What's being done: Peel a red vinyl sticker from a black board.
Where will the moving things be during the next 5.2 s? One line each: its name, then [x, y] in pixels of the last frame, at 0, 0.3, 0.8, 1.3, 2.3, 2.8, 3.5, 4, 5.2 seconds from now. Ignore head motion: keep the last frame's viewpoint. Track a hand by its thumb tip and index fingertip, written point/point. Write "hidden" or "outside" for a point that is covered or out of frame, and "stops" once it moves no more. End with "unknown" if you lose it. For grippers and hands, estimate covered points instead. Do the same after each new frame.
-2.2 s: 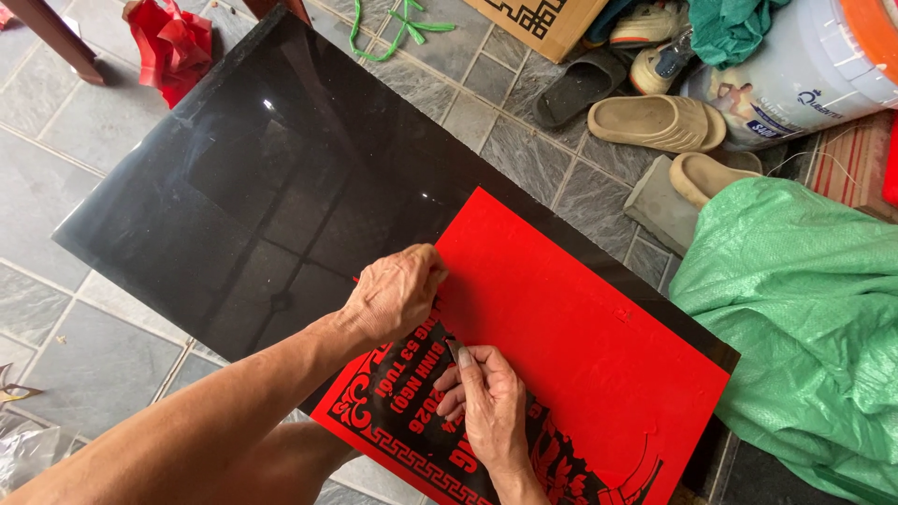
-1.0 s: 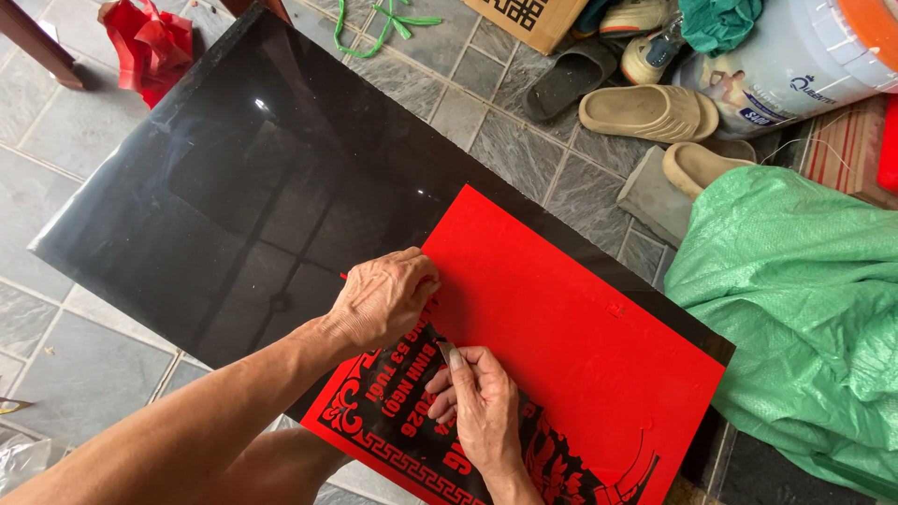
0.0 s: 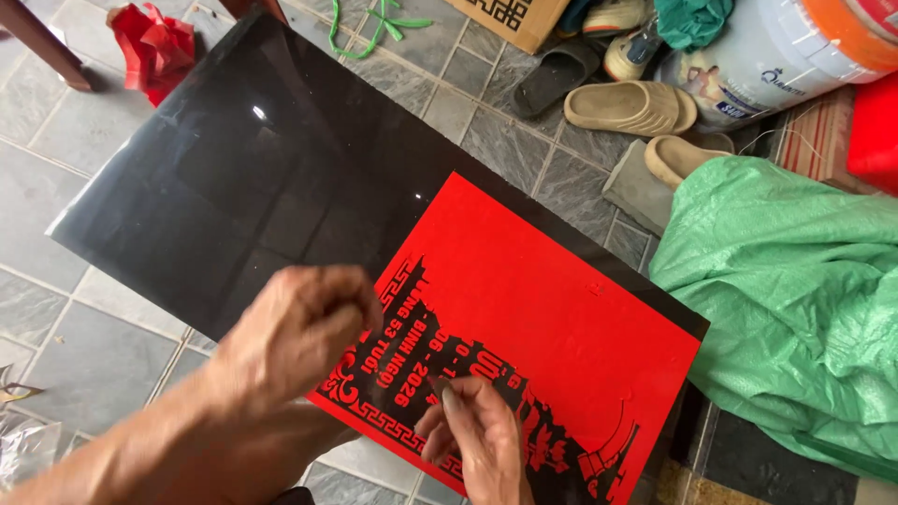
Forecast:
black board with red vinyl stencil: [389, 275] [389, 275] [389, 275] [389, 275] [389, 275] [389, 275] [389, 275] [380, 285] [405, 308]
small metal blade: [438, 386] [428, 473] hidden hidden [533, 479] [532, 434] [623, 398] [670, 325] [684, 332]
crumpled wad of red vinyl: [358, 453] outside outside outside outside hidden hidden [347, 479] [347, 479]
left hand: [351, 305]/[368, 309] [361, 466]/[377, 468] [445, 483]/[438, 490] [371, 433]/[404, 492] outside outside [381, 474]/[366, 442] [289, 381]/[313, 376] [324, 400]/[344, 403]
right hand: [453, 393]/[440, 395] [440, 485]/[431, 478] [455, 492]/[449, 480] outside [535, 492]/[526, 479] [538, 455]/[532, 437] [628, 412]/[618, 400] [684, 337]/[681, 334] [685, 335]/[689, 339]

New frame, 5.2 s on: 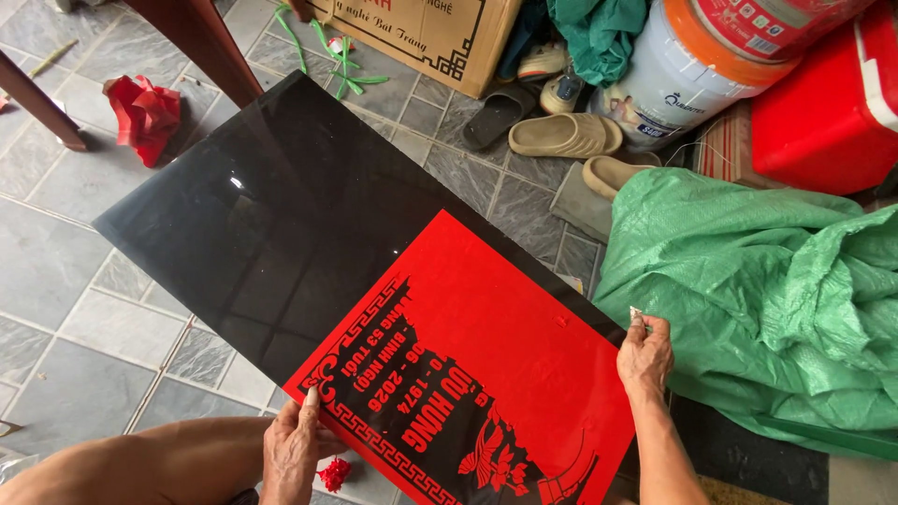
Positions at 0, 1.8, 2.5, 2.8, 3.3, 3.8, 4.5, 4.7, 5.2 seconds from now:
black board with red vinyl stencil: [382, 292] [458, 264] [469, 260] [492, 263] [476, 254] [490, 255] [481, 258] stops
small metal blade: [636, 314] hidden hidden [598, 448] [573, 446] [585, 432] [421, 408] [419, 403] [431, 410]
left hand: [312, 392]/[330, 398] [358, 243]/[339, 264] [366, 237]/[345, 249] [321, 333]/[307, 332] [301, 361]/[294, 367] [314, 371]/[294, 357] outside/[370, 487] outside/[371, 487] outside/[384, 494]

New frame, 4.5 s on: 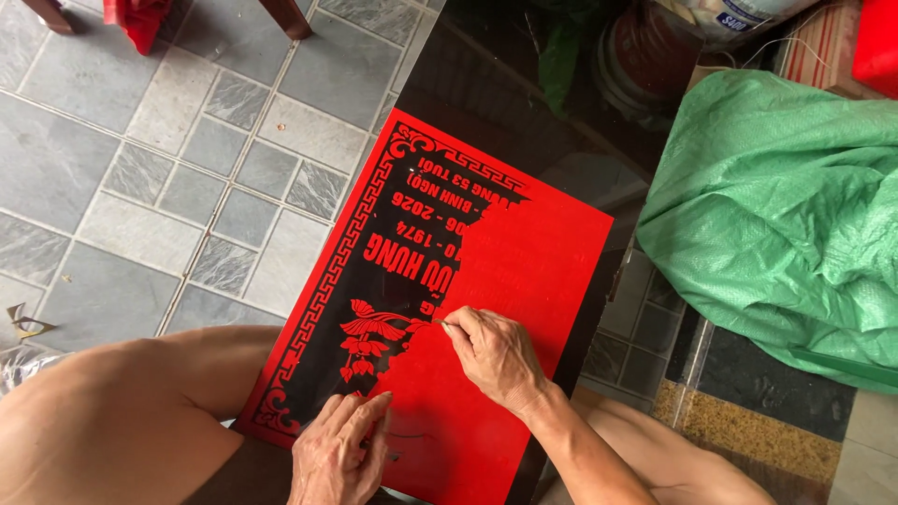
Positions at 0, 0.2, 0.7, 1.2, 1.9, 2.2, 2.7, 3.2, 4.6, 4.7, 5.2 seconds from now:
small metal blade: [439, 323] [436, 317] [449, 325] [486, 335] [525, 348] [529, 349] [535, 354] [542, 357] [541, 373] stops
left hand: [381, 433]/[388, 395] [384, 429]/[388, 395] [393, 433]/[401, 401] [398, 434]/[408, 401] [438, 453]/[446, 425] [439, 459]/[448, 429] [443, 456]/[453, 425] [461, 449]/[469, 417] [497, 419]/[508, 379] [495, 424]/[507, 378] [512, 398]/[527, 356]
right hand: [449, 324]/[454, 325] [447, 321]/[452, 324] [459, 331]/[470, 338] [494, 341]/[501, 341] [532, 355]/[536, 355] [536, 358]/[542, 358] [544, 362]/[549, 365] [550, 366]/[552, 365] [544, 376]/[535, 381] [543, 376]/[535, 383] [540, 374]/[529, 386]

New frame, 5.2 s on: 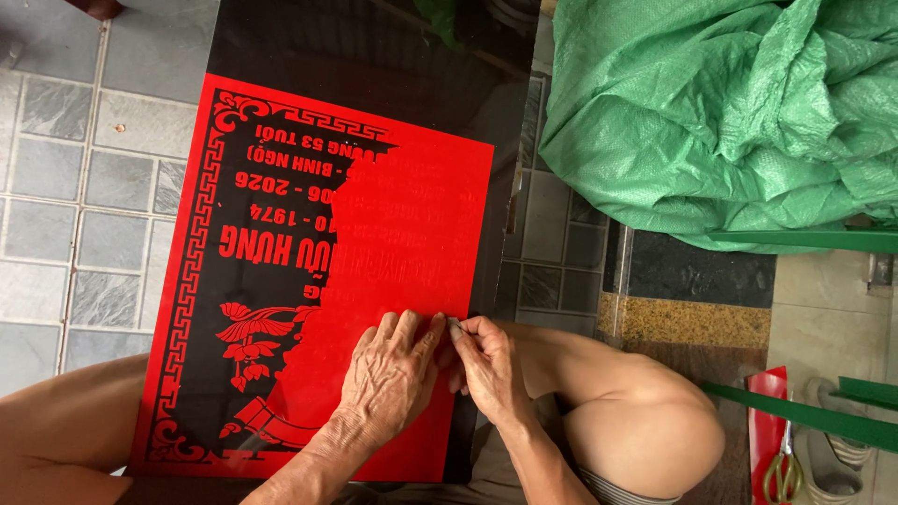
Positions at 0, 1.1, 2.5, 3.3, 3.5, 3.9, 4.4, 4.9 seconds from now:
small metal blade: [453, 324] [484, 308] [480, 303] [478, 305] [477, 304] [477, 303] [472, 306] hidden
strip of red vinyl: hidden hidden [373, 289] [345, 270] [340, 269] [343, 256] [352, 270] [377, 293]
left hand: [430, 360]/[436, 314] [435, 296]/[433, 295] [357, 284]/[350, 293] [335, 253]/[329, 264] [327, 252]/[321, 261] [327, 228]/[321, 237] [349, 260]/[343, 256] [346, 340]/[364, 292]
right hand: [456, 328]/[449, 342] [489, 314]/[477, 319] [485, 310]/[472, 315] [483, 311]/[470, 315] [482, 311]/[471, 316] [480, 310]/[470, 316] [475, 314]/[464, 320] [351, 309]/[371, 283]

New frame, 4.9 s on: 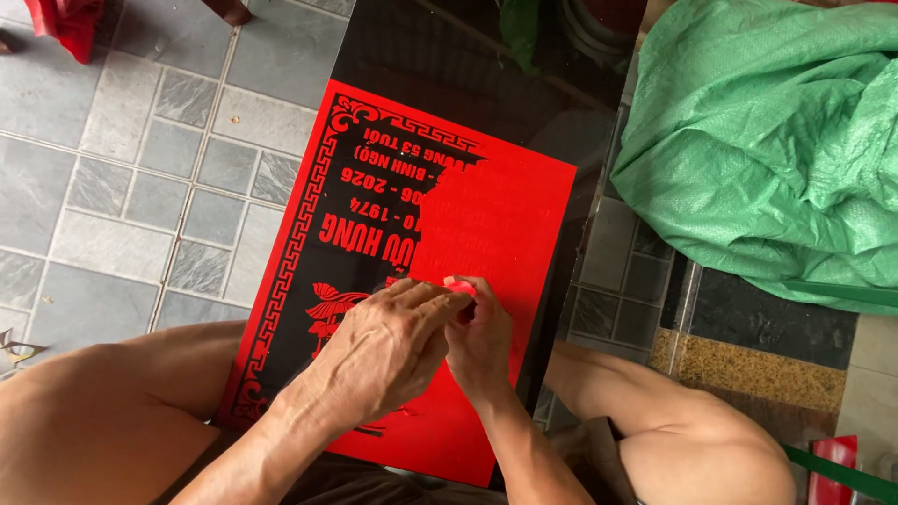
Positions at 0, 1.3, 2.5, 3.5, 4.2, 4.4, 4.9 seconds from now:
strip of red vinyl: [462, 290] [466, 274] [472, 296] [403, 242] [397, 238] stops
left hand: [435, 327]/[457, 285] [398, 345]/[413, 295] [446, 331]/[439, 279] [400, 265]/[394, 272] stops
right hand: [431, 303]/[452, 282] [458, 262]/[465, 286] [462, 306]/[458, 305] [431, 304]/[425, 318] stops

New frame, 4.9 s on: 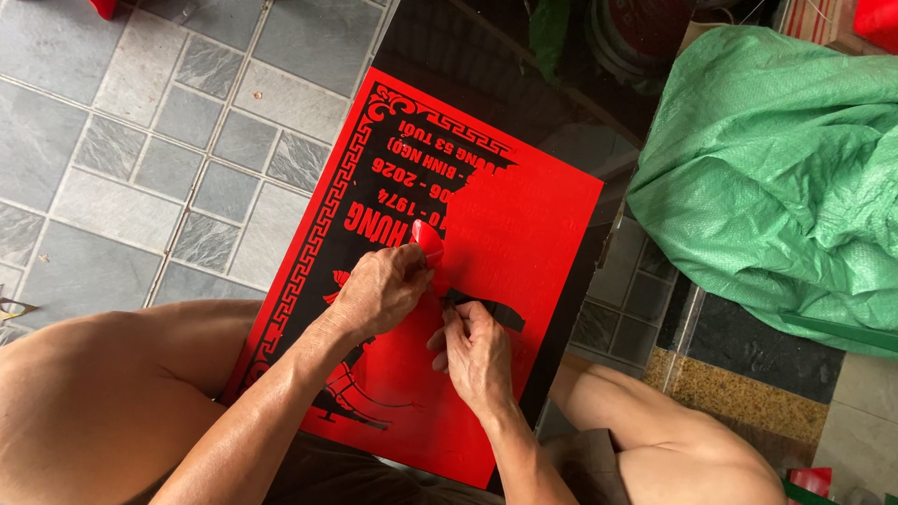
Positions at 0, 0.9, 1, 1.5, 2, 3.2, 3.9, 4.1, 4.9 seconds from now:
small metal blade: [448, 304] [453, 302] [454, 302] [462, 298] [461, 303] [457, 277] [457, 277] [461, 277] [454, 281]
strip of red vinyl: [427, 240] [456, 236] [451, 232] [487, 235] [511, 247] [468, 235] [463, 246] [469, 242] [468, 252]
left hand: [427, 269]/[419, 277] [448, 259]/[440, 266] [446, 257]/[437, 265] [465, 253]/[459, 257] [480, 263]/[478, 271] [413, 277]/[419, 268] [448, 288]/[446, 276] [442, 278]/[449, 268] [446, 262]/[450, 262]
right hand: [451, 310]/[443, 321] [453, 302]/[444, 320] [455, 302]/[446, 321] [466, 302]/[454, 318] [465, 308]/[455, 321] [458, 277]/[464, 279] [462, 280]/[463, 277] [466, 279]/[467, 274] [454, 284]/[463, 275]

